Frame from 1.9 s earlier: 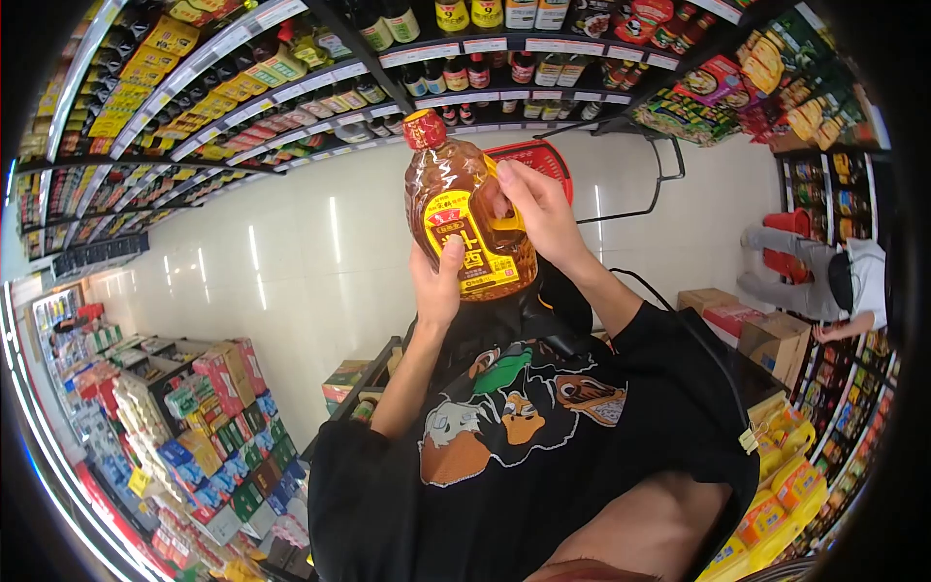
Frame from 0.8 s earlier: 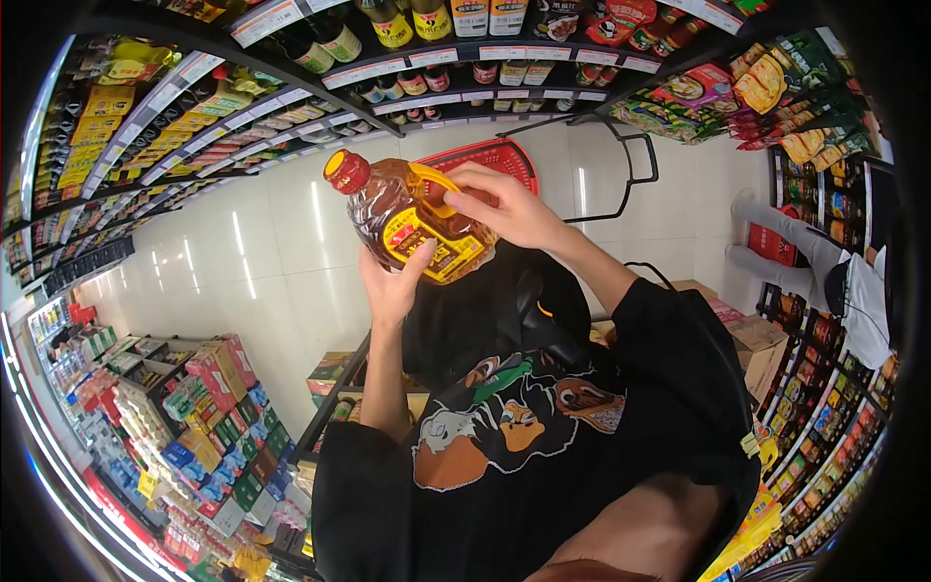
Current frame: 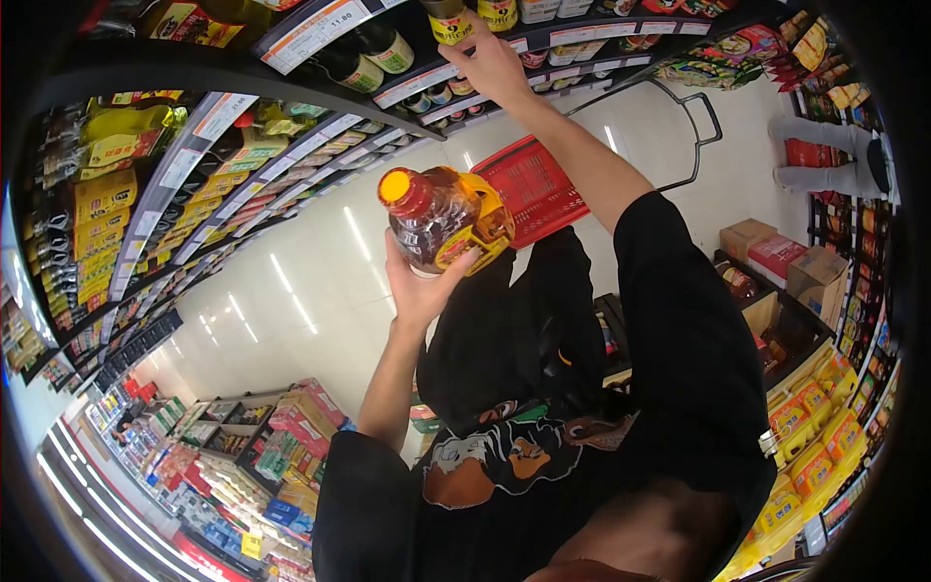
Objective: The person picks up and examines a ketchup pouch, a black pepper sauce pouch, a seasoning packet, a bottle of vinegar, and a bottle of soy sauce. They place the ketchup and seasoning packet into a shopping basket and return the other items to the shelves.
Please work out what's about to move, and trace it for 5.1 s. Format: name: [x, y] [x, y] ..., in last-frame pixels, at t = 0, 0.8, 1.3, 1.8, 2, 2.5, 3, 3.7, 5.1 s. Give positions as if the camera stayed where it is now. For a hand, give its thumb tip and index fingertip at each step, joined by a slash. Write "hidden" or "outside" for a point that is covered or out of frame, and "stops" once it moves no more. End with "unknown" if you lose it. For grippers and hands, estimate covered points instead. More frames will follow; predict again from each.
amber cooking wine jug with red cap and yellow handle: [444, 218] [447, 238] [454, 236] [453, 234] [453, 234] [463, 237] [472, 245] [475, 250] [506, 241]
glass bottle with yellow label: [449, 22] [440, 21] [429, 24] stops
glass bottle with yellow label: [498, 13] [498, 13] [498, 13] [498, 13] [498, 13] [496, 10] [486, 13] [469, 15] [469, 13]
left hand: [473, 254]/[425, 219] [467, 268]/[429, 233] [475, 269]/[437, 233] [473, 268]/[433, 231] [474, 268]/[434, 232] [482, 270]/[442, 231] [490, 282]/[450, 239] [494, 285]/[449, 237] [526, 278]/[485, 230]
right hand: [442, 52]/[467, 18] [423, 37]/[465, 13] [416, 41]/[453, 25] [411, 44]/[447, 25] [412, 48]/[448, 26] [486, 17]/outside [476, 3]/[507, 1] [454, 10]/[497, 2] [529, 4]/outside

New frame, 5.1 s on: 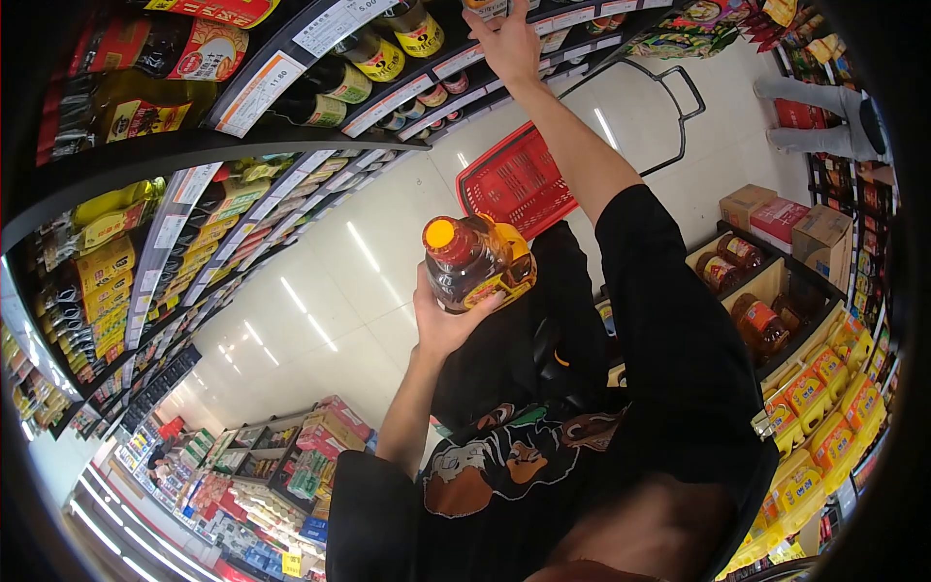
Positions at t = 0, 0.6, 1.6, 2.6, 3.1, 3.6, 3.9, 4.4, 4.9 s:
amber cooking wine jug with red cap and yellow handle: [477, 262] [487, 262] [478, 255] [510, 253] [508, 254] [502, 250] [498, 248] [537, 243] [686, 184]
clear bottle with orange and white label: [487, 9] [480, 8] [455, 10] stops
left hand: [501, 296]/[457, 253] [508, 296]/[465, 253] [500, 290]/[458, 249] [531, 288]/[485, 246] [532, 288]/[484, 247] [526, 285]/[480, 244] [522, 283]/[475, 243] [559, 281]/[508, 227] [695, 217]/[645, 178]
right hand: [470, 12]/outside [461, 10]/outside [440, 22]/[483, 11] outside [492, 2]/outside [481, 10]/[517, 3] [481, 15]/[516, 4] [537, 71]/[546, 49] [729, 152]/[696, 139]

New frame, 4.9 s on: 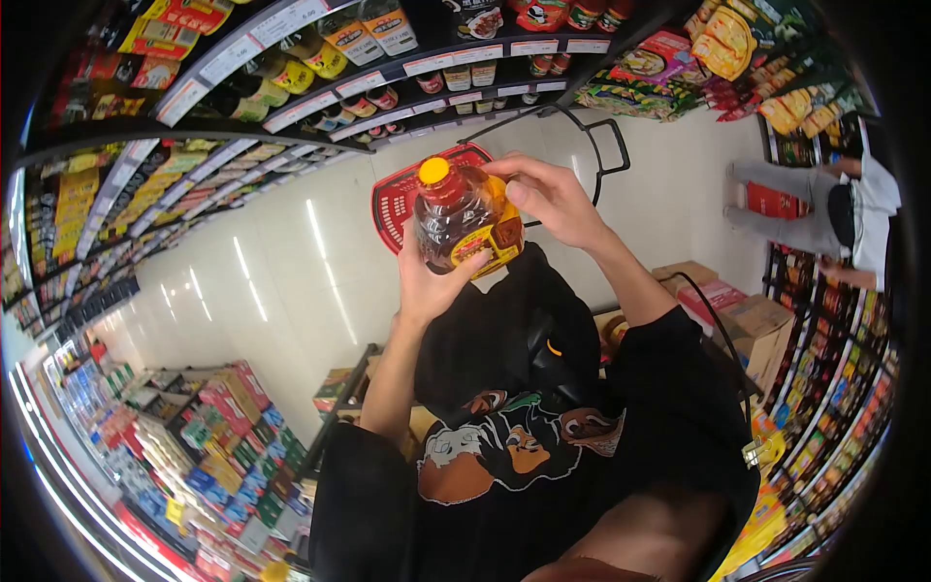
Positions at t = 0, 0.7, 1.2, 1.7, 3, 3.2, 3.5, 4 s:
amber cooking wine jug with red cap and yellow handle: [465, 218] [522, 178] [593, 140] [613, 136] [484, 35] [472, 30] [456, 25] [444, 22]
black pepper sauce pouch: [477, 17] [477, 17] [473, 15] [487, 16] outside stops
left hand: [483, 254]/[442, 209] [524, 216]/[489, 146] [418, 4]/[427, 8] [439, 3]/[452, 3] [446, 94]/[443, 90] [456, 81]/[445, 79] [463, 58]/[446, 55] [473, 49]/[451, 45]
right hand: [507, 189]/[483, 174] [543, 140]/[536, 175] [618, 109]/[616, 144] [637, 110]/[632, 140] [505, 22]/[486, 39] [478, 4]/[455, 19] outside/[446, 5] outside/[444, 1]

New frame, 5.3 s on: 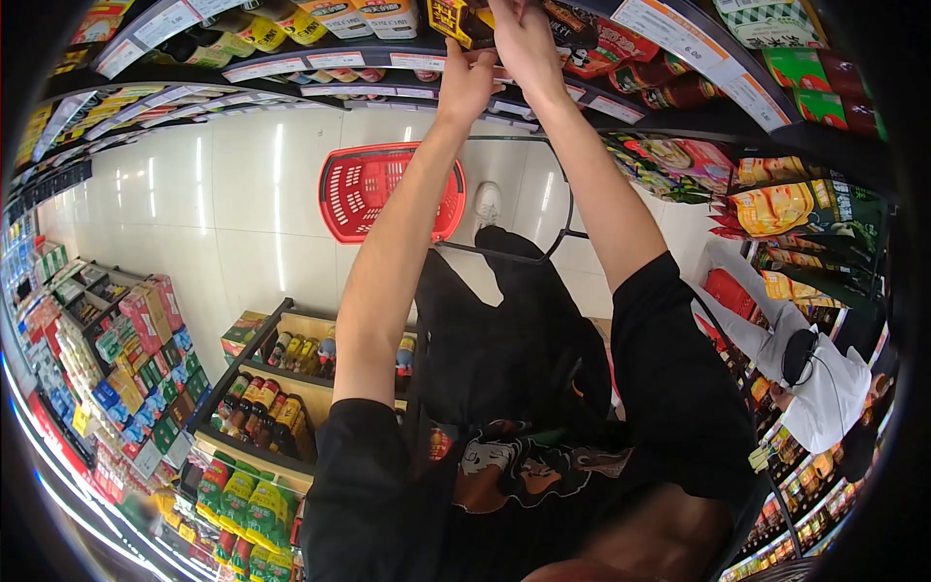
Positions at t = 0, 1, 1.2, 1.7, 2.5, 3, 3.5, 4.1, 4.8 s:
amber cooking wine jug with red cap and yellow handle: [464, 19] [472, 18] [471, 16] [474, 14] [486, 25] [482, 25] [460, 10] stops
black pepper sauce pouch: [569, 29] [554, 37] [552, 36] [550, 36] [555, 39] [544, 43] [564, 40] [573, 48] [574, 53]
left hand: [493, 51]/[466, 39] [489, 56]/[431, 20] [492, 56]/[433, 23] [496, 52]/[453, 16] [503, 4]/outside outside [549, 80]/[525, 26] [581, 17]/[552, 6] [574, 26]/[542, 9]
right hand: outside [575, 26]/[570, 20] [572, 30]/[566, 25] [567, 33]/[568, 28] [568, 28]/[561, 21] [558, 12]/[565, 5] [596, 95]/[597, 79] [576, 72]/[574, 73] [605, 115]/[599, 109]

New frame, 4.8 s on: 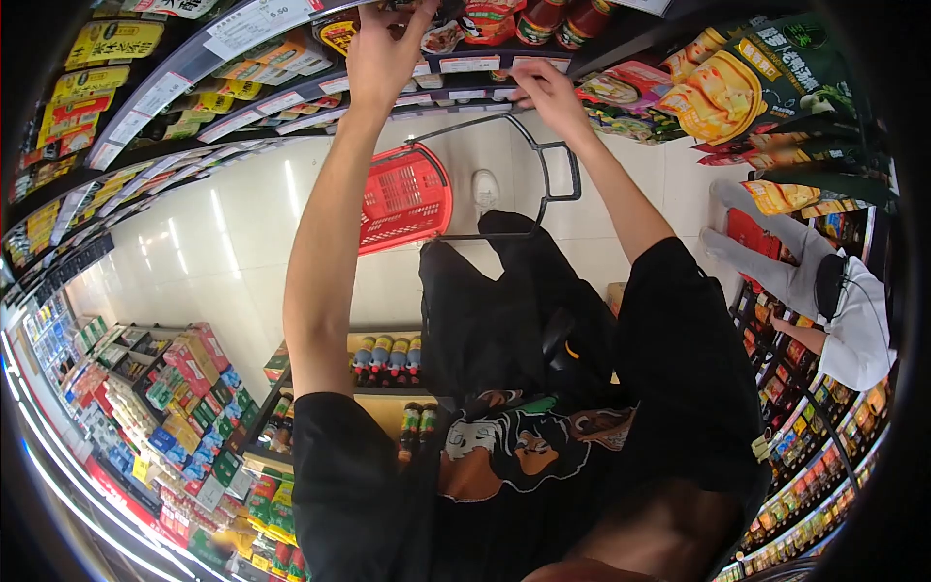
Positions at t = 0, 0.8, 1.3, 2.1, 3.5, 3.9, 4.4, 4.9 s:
red wheeled shopping basket with black handle: [387, 199] [387, 199] [380, 202] [346, 238] [229, 254] [196, 269] [171, 277] [149, 275]
left hand: [426, 7]/[403, 4] [476, 269]/[479, 268] [454, 240]/[457, 237] [422, 315]/[419, 303] [265, 279]/[267, 282] [222, 295]/[224, 292] [177, 303]/[176, 301] [149, 295]/[150, 294]
right hand: [516, 72]/[513, 68] [571, 169]/[598, 159] [550, 173]/[559, 184] [439, 262]/[450, 265] [266, 269]/[288, 275] [212, 286]/[230, 283] [164, 303]/[160, 299] [135, 298]/[136, 292]

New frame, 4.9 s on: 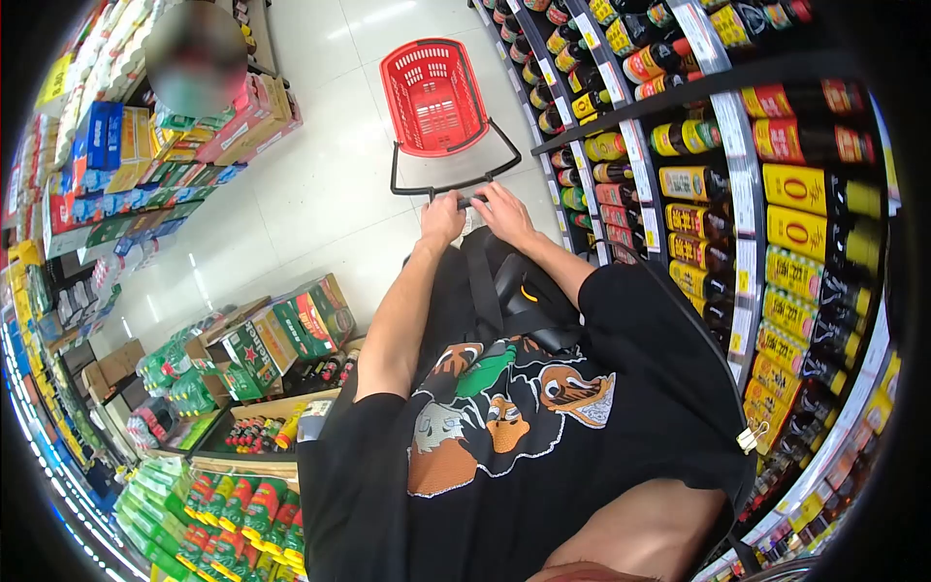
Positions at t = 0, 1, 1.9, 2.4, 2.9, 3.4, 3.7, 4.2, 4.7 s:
red wheeled shopping basket with black handle: [433, 97] outside outside outside outside outside outside outside hidden
left hand: [462, 211]/[456, 200] [405, 6]/[397, 13] outside outside outside outside outside outside outside
right hand: [475, 202]/[479, 194] outside/[405, 0] outside outside outside outside outside outside outside

